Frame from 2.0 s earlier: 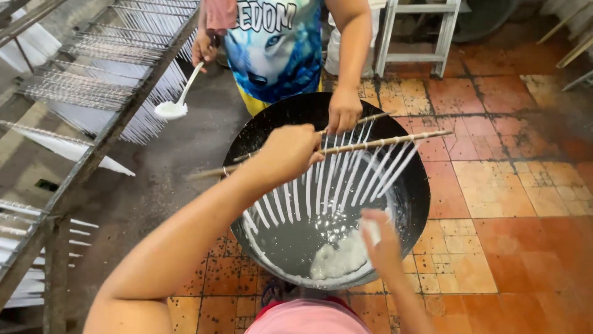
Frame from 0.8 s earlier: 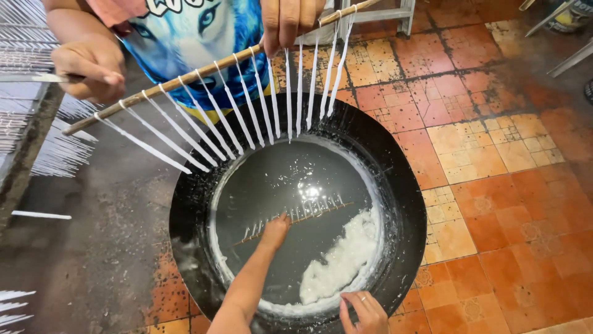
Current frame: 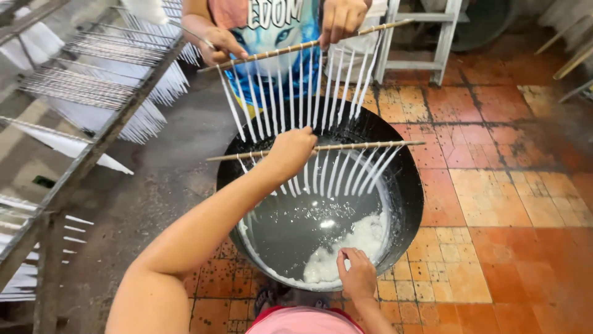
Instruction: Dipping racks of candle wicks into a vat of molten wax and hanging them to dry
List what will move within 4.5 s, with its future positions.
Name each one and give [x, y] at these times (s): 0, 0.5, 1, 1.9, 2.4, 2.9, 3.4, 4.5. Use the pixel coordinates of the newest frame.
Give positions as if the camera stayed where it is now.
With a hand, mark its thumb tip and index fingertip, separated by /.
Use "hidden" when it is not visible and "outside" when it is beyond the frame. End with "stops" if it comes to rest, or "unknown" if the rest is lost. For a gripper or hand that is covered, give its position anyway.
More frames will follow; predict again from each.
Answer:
wooden rod with hanging white candles: [316, 161] [321, 139] [317, 138] [325, 149] [322, 151] [322, 153] [317, 164] [317, 153]
left hand: [316, 155]/[308, 149] [321, 117]/[313, 106] [317, 112]/[306, 98] [323, 126]/[312, 116] [322, 129]/[310, 120] [321, 138]/[312, 128] [313, 161]/[308, 157] [313, 147]/[309, 139]

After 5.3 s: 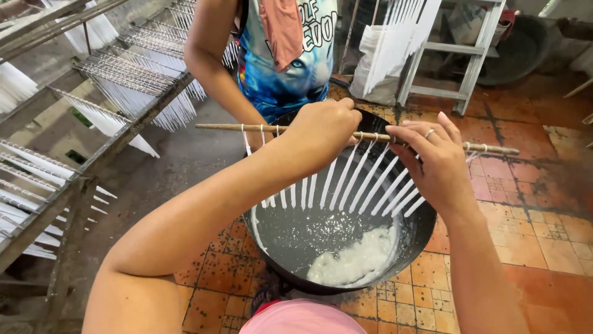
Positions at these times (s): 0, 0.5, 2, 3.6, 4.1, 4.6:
wooden rod with hanging white candles: [350, 160] [347, 167] [354, 160] [330, 162] [320, 195] [320, 194]
left hand: [352, 142]/[347, 128] [326, 151]/[320, 143] [363, 145]/[352, 142] [328, 162]/[324, 160] [321, 205]/[317, 202] [321, 201]/[319, 198]
right hand: [391, 146]/[390, 131] [390, 150]/[387, 140] [293, 217]/[295, 203] [341, 256]/[343, 266] unknown

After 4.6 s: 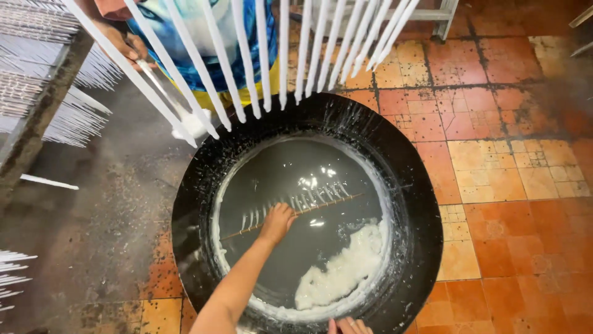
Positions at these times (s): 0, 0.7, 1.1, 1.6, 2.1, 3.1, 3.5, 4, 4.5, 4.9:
wooden rod with hanging white candles: [293, 209] [303, 249] outside outside outside [311, 259] [299, 221] [300, 224] [299, 218] [312, 260]
left hand: [295, 218]/[292, 214] [305, 248]/[296, 246] outside unknown
right hand: [332, 320]/[336, 332] outside outside outside outside outside outside [334, 321]/[335, 327] outside outside

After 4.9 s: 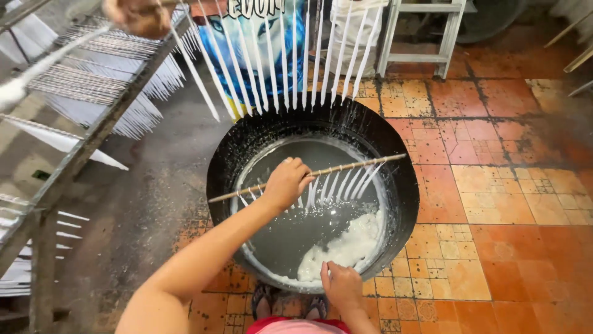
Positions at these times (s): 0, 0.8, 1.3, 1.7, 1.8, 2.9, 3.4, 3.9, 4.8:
wooden rod with hanging white candles: [312, 182] [321, 167] [321, 164] [310, 164] [309, 161] [302, 177] [303, 167] [306, 157] [298, 122]
left hand: [314, 179]/[307, 177] [330, 147]/[310, 143] [324, 142]/[307, 137] [315, 152]/[306, 148] [313, 150]/[304, 147] [304, 179]/[300, 179] [306, 167]/[301, 167] [305, 150]/[299, 151] [311, 80]/[299, 79]
right hand: [325, 265]/[330, 277] [324, 269]/[331, 284] [324, 269]/[327, 277] [324, 267]/[326, 275] [324, 267]/[327, 279] [330, 266]/[330, 273] [326, 264]/[328, 273] [325, 265]/[330, 278] [357, 75]/[336, 59]

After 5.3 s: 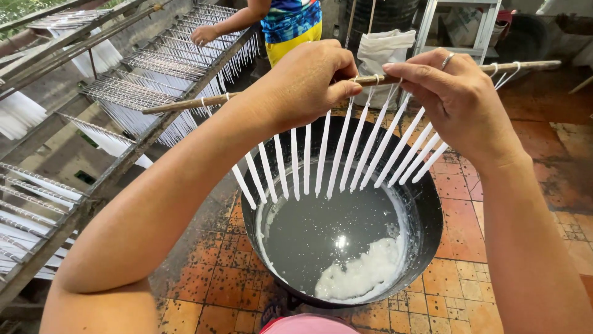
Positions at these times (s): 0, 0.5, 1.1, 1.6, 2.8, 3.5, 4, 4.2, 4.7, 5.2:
wooden rod with hanging white candles: [347, 121] [344, 127] [347, 133] [350, 137] [324, 186] [327, 162] [343, 126] [357, 116] [377, 88] [377, 89]
left hand: [360, 88]/[350, 84] [351, 103]/[336, 102] [338, 117]/[321, 114] [341, 121]/[331, 118] [320, 189]/[316, 186] [325, 160]/[320, 156] [344, 109]/[339, 100] [358, 90]/[351, 81] [366, 28]/[374, 37] [389, 45]/[372, 37]
right hand: [408, 82]/[388, 68] [402, 89]/[380, 78] [540, 133]/[550, 119] [434, 248]/[452, 244] [430, 241]/[443, 238] [430, 248]/[441, 245] [432, 248]/[444, 241] [435, 248]/[444, 242] [435, 245]/[442, 241] [435, 245]/[444, 236]

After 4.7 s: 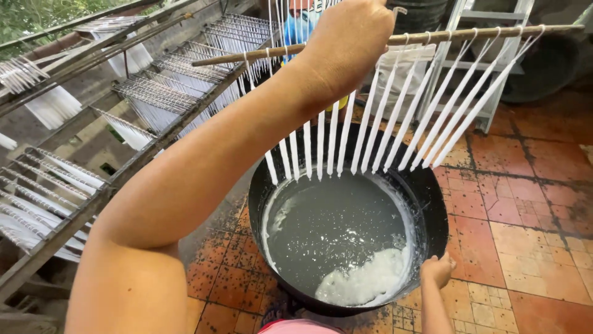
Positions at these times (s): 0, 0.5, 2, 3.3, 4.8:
wooden rod with hanging white candles: [372, 91] [372, 91] [337, 166] [330, 149] [352, 110]
left hand: [363, 35]/[370, 44] [383, 51]/[367, 43] [335, 161]/[331, 156] [333, 139]/[329, 132] [354, 50]/[355, 64]

